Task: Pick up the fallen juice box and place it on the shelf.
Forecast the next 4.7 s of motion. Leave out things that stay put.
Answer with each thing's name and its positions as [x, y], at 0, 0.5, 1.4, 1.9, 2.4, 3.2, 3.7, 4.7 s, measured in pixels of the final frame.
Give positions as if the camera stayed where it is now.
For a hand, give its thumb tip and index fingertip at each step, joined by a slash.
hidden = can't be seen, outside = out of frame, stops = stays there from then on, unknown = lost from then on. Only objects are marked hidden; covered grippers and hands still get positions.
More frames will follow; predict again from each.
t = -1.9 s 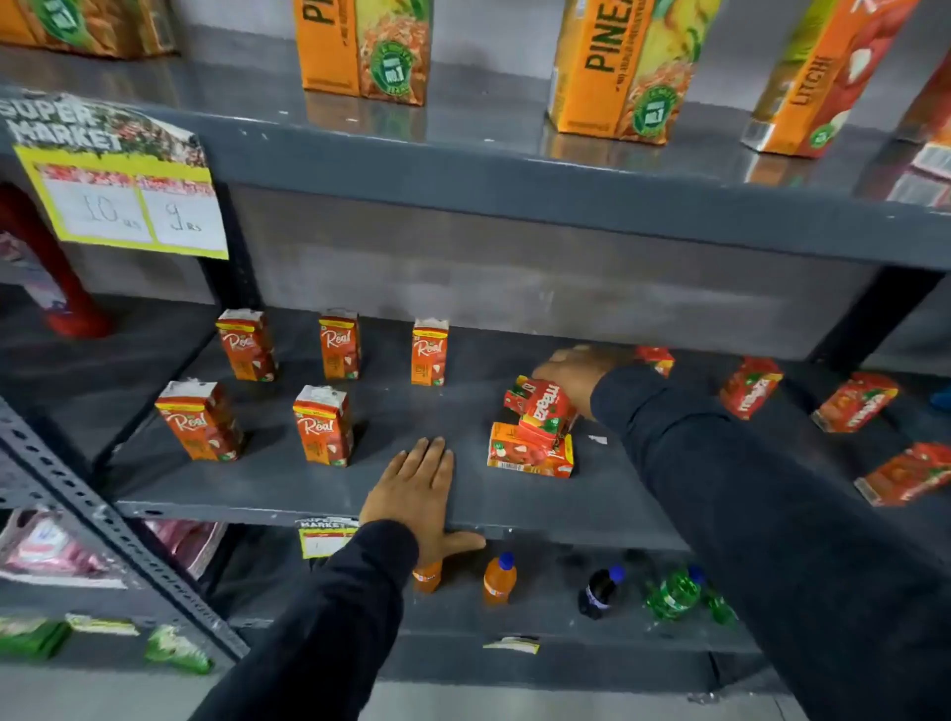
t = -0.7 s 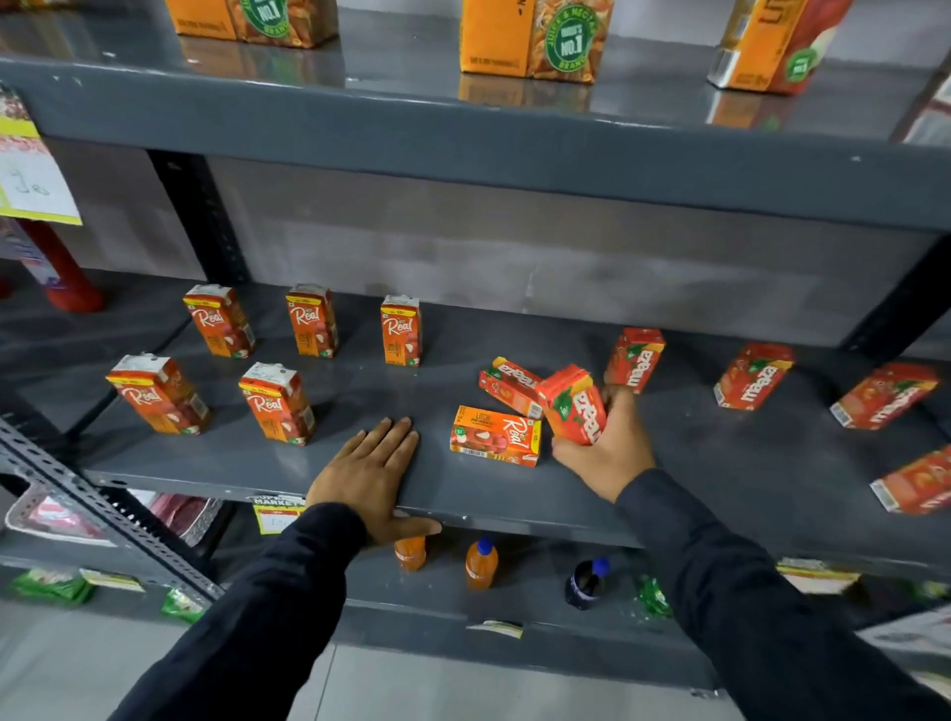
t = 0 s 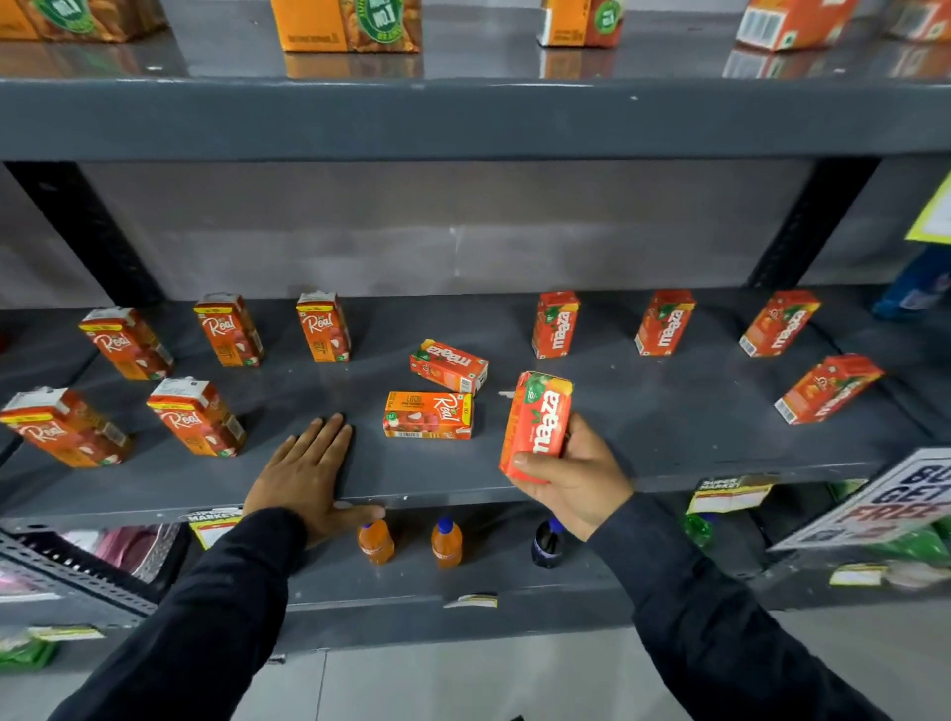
small red Maaza juice box: [536, 427] [725, 392] [706, 389] stops
small red Maaza juice box: [449, 366] [449, 366] [449, 366] [449, 366] [449, 366] [447, 363] [487, 343] [564, 393]
right hand: [513, 467]/[529, 424] [685, 428]/[718, 401] [677, 418]/[719, 409] [677, 445]/[724, 428] [457, 438]/[472, 386] [444, 384]/[472, 370] [485, 354]/[478, 355] [544, 430]/[559, 398]

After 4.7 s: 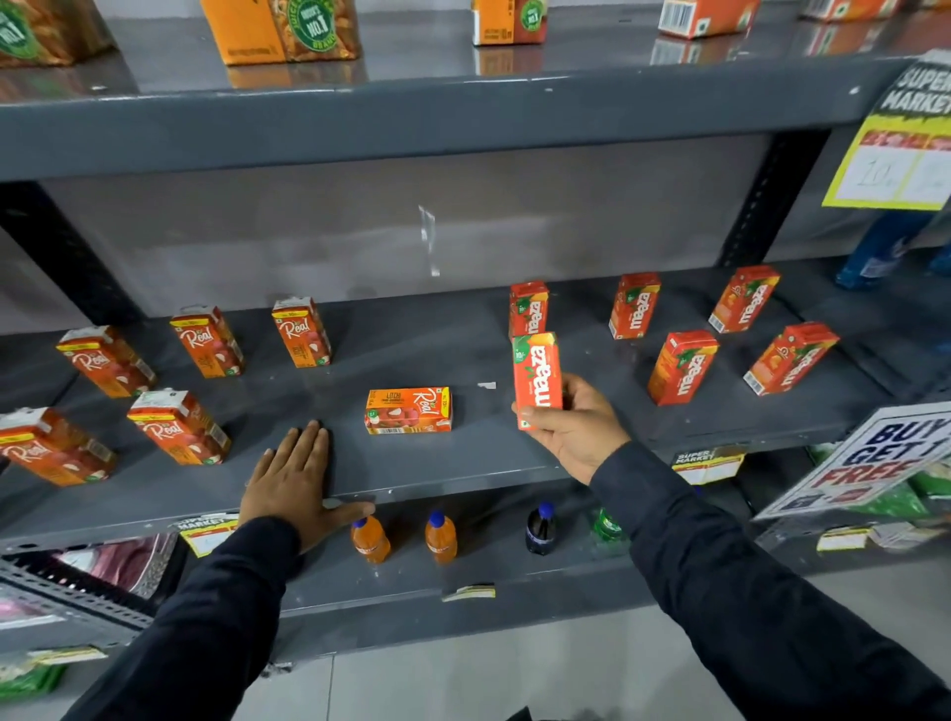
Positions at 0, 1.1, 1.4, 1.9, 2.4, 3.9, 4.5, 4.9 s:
small red Maaza juice box: [536, 379] [558, 373] stops
small orange Real juice box: [409, 410] [409, 410] [409, 410] [407, 411] [434, 393] [283, 409] [263, 416] [266, 417]
left hand: [376, 501]/[322, 423] [374, 500]/[322, 422] [350, 501]/[295, 435] [320, 506]/[290, 480] [324, 513]/[293, 480] [290, 495]/[287, 455] stops
right hand: [519, 416]/[532, 384] [565, 413]/[583, 379] [490, 449]/[491, 428] [427, 436]/[437, 395] [449, 366]/[444, 356] [307, 402]/[308, 377] [286, 408]/[297, 382] [293, 412]/[296, 376]

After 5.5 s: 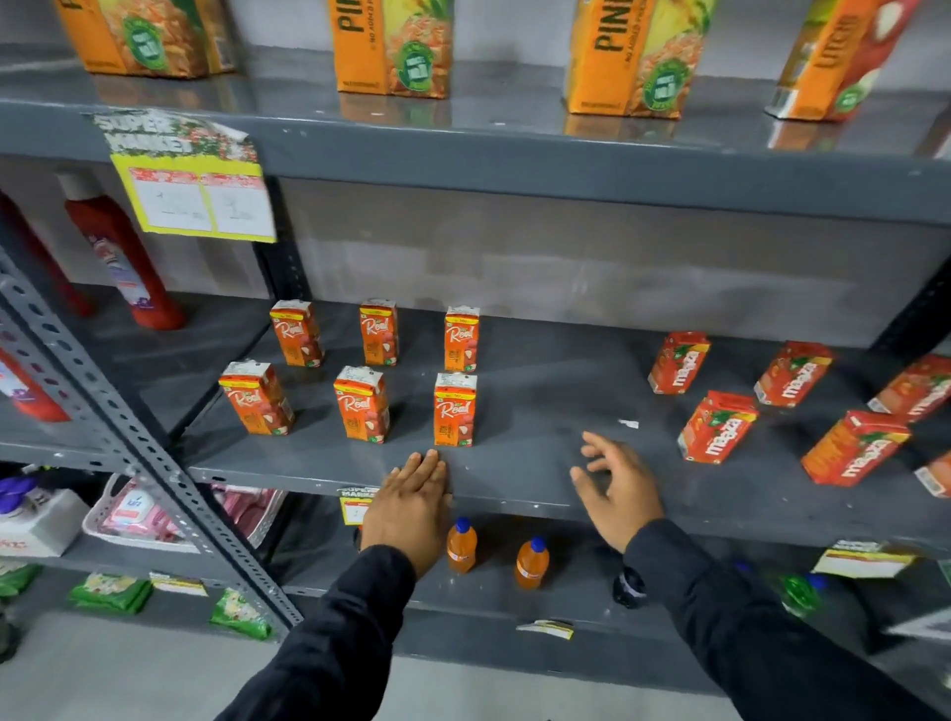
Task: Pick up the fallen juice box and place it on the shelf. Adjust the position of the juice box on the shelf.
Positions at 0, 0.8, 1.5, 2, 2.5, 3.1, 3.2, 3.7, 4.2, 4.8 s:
small red Maaza juice box: [854, 447] [854, 447] [854, 447] [854, 447] [805, 430] [840, 434] [839, 442] stops
small red Maaza juice box: [718, 427] [678, 418] stops
small red Maaza juice box: [936, 474] [936, 474] [936, 474] [936, 474] [936, 474] [936, 474] [936, 474] [921, 440] [941, 449] [941, 449]
left hand: [431, 495]/[423, 464] [529, 510]/[489, 447] [531, 508]/[493, 444] [533, 511]/[489, 447] [532, 514]/[485, 450] [525, 509]/[485, 449] [524, 510]/[483, 449] [521, 510]/[480, 451] [532, 516]/[490, 447] unknown
right hand: [570, 474]/[577, 444] [645, 441]/[687, 434] [715, 390]/[761, 377] [788, 436]/[875, 435] [755, 449]/[813, 451] [773, 448]/[836, 441] [819, 453]/[884, 450] [880, 463]/[931, 470] outside unknown

